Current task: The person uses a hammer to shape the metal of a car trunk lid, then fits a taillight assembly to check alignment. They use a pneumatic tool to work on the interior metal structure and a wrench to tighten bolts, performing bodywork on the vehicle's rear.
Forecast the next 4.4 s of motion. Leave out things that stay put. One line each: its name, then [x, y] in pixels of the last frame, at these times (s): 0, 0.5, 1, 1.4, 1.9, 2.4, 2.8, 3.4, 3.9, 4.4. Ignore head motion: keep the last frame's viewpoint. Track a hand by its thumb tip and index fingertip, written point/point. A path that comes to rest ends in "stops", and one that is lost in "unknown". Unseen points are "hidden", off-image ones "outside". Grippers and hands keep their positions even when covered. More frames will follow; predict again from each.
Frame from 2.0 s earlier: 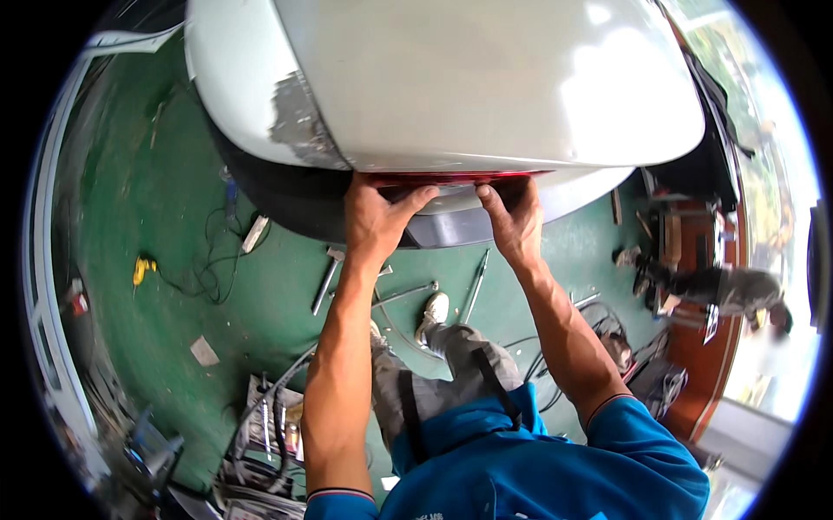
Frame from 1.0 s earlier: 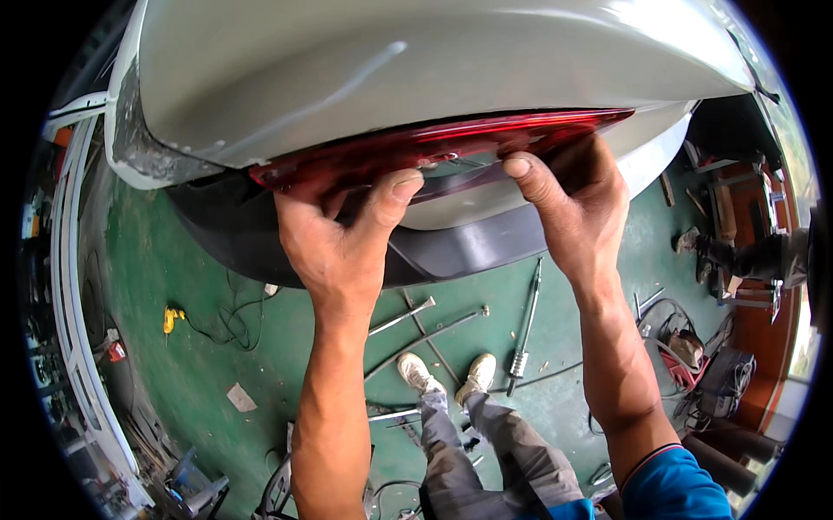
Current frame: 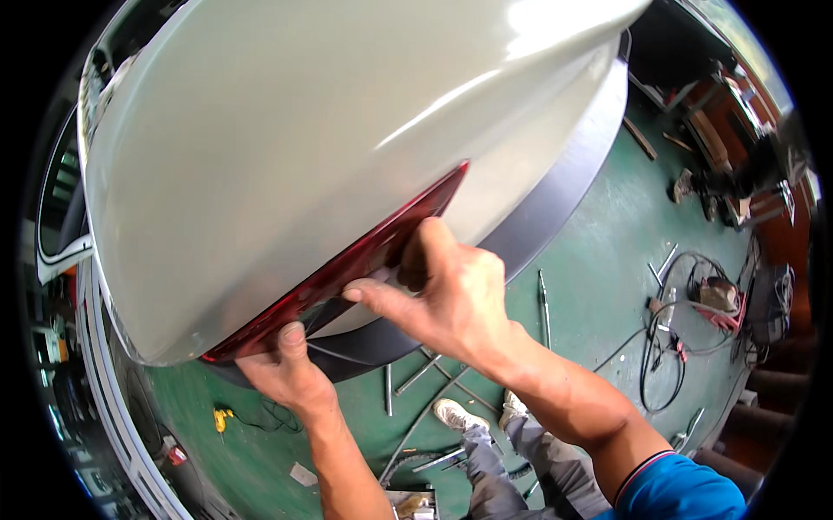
red taillight assembly: [345, 273] [353, 268] [328, 291] [341, 285] [335, 277] [349, 265] stops
left hand: [287, 329]/[249, 293] [287, 329]/[269, 296] [323, 343]/[311, 343] [330, 303]/[350, 314] [308, 288]/[330, 307] [338, 275]/[356, 300] [334, 278]/[349, 302] [330, 278]/[350, 295] [333, 277]/[357, 297] [333, 287]/[351, 309]
right hand: [366, 289]/[416, 258] [362, 287]/[415, 264] [361, 279]/[419, 268] [376, 293]/[428, 273] [546, 420]/[556, 416] [558, 408]/[562, 405] [530, 392]/[537, 389] [378, 344]/[385, 289] [322, 351]/[354, 277] [309, 365]/[360, 272]

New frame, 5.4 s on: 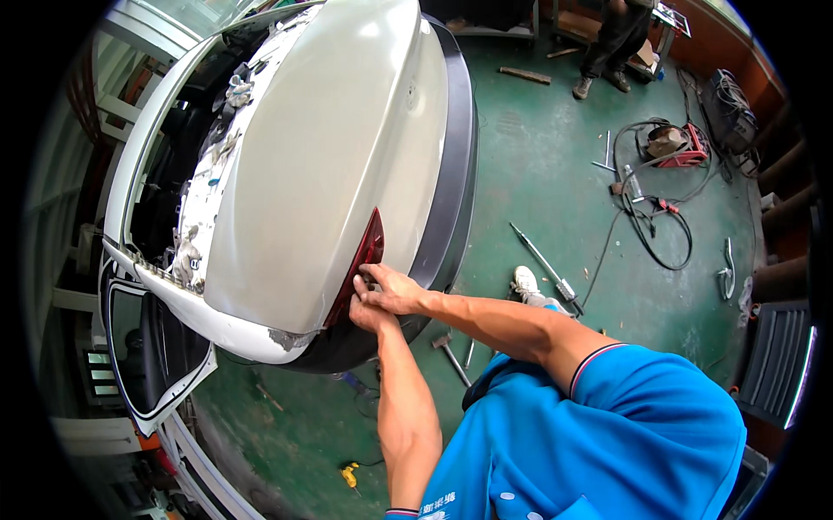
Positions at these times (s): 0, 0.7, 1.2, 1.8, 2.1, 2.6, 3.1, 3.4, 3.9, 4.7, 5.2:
red taillight assembly: [359, 265] [362, 271] [361, 268] [359, 269] [359, 271] [359, 268] [361, 271] [362, 273] [366, 268] [368, 270] [425, 304]
left hand: [357, 276]/[373, 285] [355, 288]/[347, 322] [354, 284]/[339, 321] [344, 300]/[331, 311] [345, 300]/[330, 311] [347, 299]/[326, 308] [347, 298]/[329, 305] [349, 296]/[323, 305] [351, 289]/[333, 308] [358, 291]/[344, 309] [416, 336]/[396, 338]
right hand: [366, 296]/[365, 266] [370, 232]/[381, 218] [373, 237]/[382, 219] [371, 237]/[382, 220] [371, 237]/[382, 219] [372, 238]/[383, 220] [373, 233]/[381, 217] [373, 235]/[382, 215] [375, 230]/[385, 211] [379, 218]/[385, 208] [430, 240]/[429, 238]

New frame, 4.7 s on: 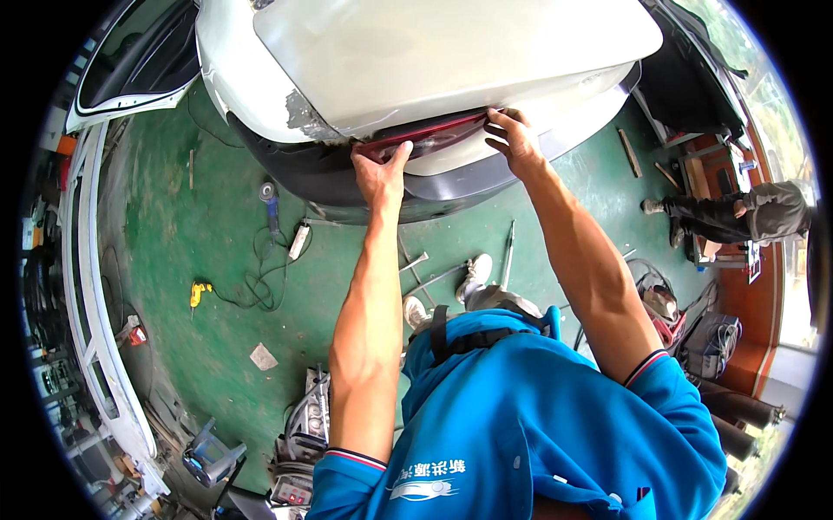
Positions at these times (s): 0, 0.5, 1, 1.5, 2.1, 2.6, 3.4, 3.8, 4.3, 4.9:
red taillight assembly: [424, 136] [454, 214] [439, 201] [464, 233] outside outside outside outside outside hidden
left hand: [408, 143]/[371, 143] [422, 233]/[400, 216] [403, 215]/[387, 175] [404, 255]/[393, 202] outside outside outside [446, 71]/[458, 41] [441, 61]/[448, 35] [425, 43]/[421, 31]
right hand: [491, 112]/[495, 111] [519, 174]/[514, 172] [522, 183]/[522, 172] [578, 234]/[560, 210] [449, 71]/[462, 57] [440, 61]/[450, 47] [480, 59]/[488, 55] [484, 186]/[476, 184] [449, 111]/[438, 108] [413, 129]/[436, 111]

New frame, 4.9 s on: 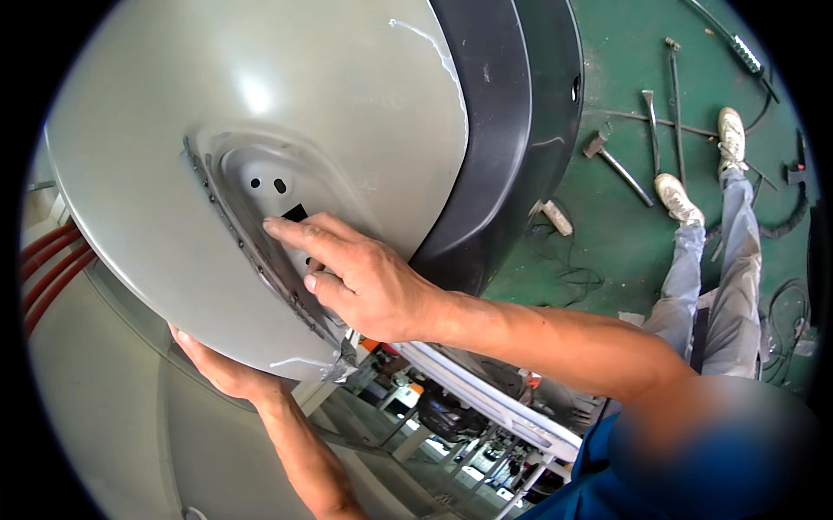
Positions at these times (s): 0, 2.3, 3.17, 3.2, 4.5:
black spot welding gun with brass tip: [797, 169] hidden [800, 284] [807, 300] [696, 308]
copper ground electrode with cable: [673, 45] [673, 45] [657, 201] [666, 227] [391, 298]
left hand: [184, 338]/[185, 294] [692, 91]/[648, 53] [659, 203]/[657, 203] [657, 214]/[657, 214] [423, 297]/[419, 287]
right hand: [315, 279]/[279, 229] [789, 208]/[790, 222] [800, 306]/[797, 281] [805, 304]/[801, 277] [646, 393]/[636, 327]

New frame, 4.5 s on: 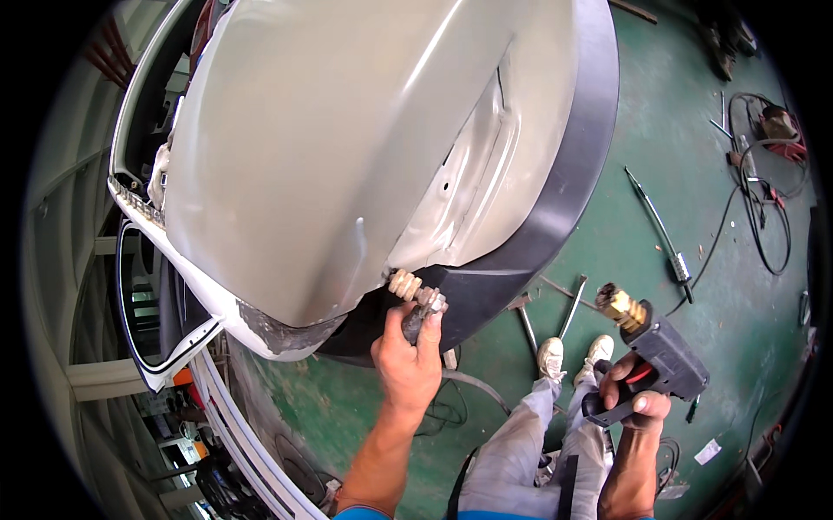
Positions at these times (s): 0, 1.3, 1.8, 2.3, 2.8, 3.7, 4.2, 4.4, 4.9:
black spot welding gun with brass tip: [661, 351] [524, 297] [533, 292] [539, 297] [605, 353] [703, 404] [700, 378] [711, 352] [692, 314]
copper ground electrode with cable: [418, 292] [462, 289] [453, 287] [447, 293] [395, 298] hidden hidden [418, 290] [418, 290]
left hand: [435, 313]/[424, 306] [409, 307]/[410, 311] [412, 307]/[411, 310] [413, 309]/[412, 313] [381, 305]/[382, 288] [593, 294]/[594, 283] [617, 329]/[615, 325] [619, 328]/[617, 314] [487, 209]/[496, 198]
right hand: [640, 404]/[622, 367] [506, 323]/[535, 237] [530, 320]/[541, 230] [530, 315]/[548, 228] [593, 375]/[623, 321] [684, 410]/[693, 405] [686, 384]/[694, 369] [695, 371]/[693, 341] [661, 358]/[661, 302]

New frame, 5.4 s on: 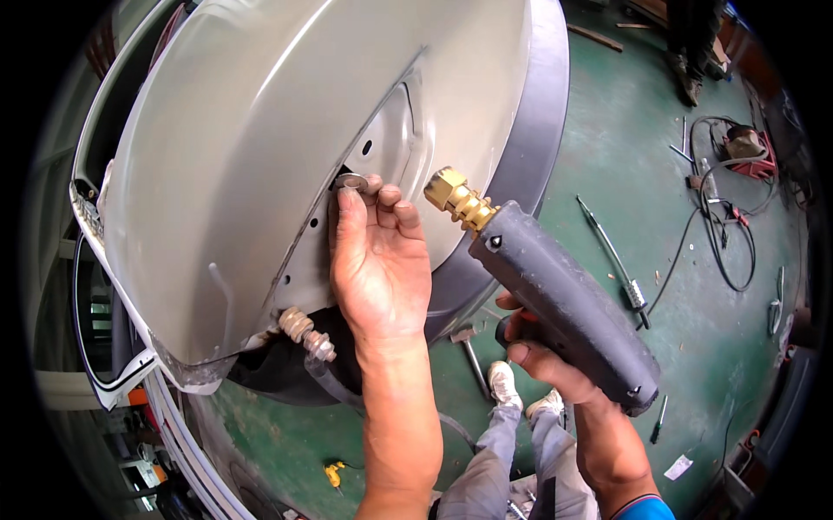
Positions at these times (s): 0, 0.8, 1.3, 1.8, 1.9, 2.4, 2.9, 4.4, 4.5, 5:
black spot welding gun with brass tip: [560, 299] [504, 301] [493, 299] [498, 295] [498, 296] [490, 289] [488, 288] [498, 291] [494, 294] [485, 297]
left hand: [341, 199]/[357, 183] [335, 188]/[356, 178] [332, 185]/[355, 173] [328, 181]/[351, 166] [329, 180]/[355, 165] [337, 181]/[360, 164] [338, 184]/[358, 167] [335, 183]/[353, 172] [336, 182]/[352, 172] [343, 189]/[341, 175]
right hand: [514, 353]/[525, 265] [478, 342]/[495, 244] [469, 340]/[483, 244] [471, 324]/[487, 236] [470, 323]/[485, 235] [470, 318]/[481, 230] [467, 326]/[471, 238] [473, 323]/[486, 234] [471, 332]/[483, 238] [463, 331]/[475, 239]

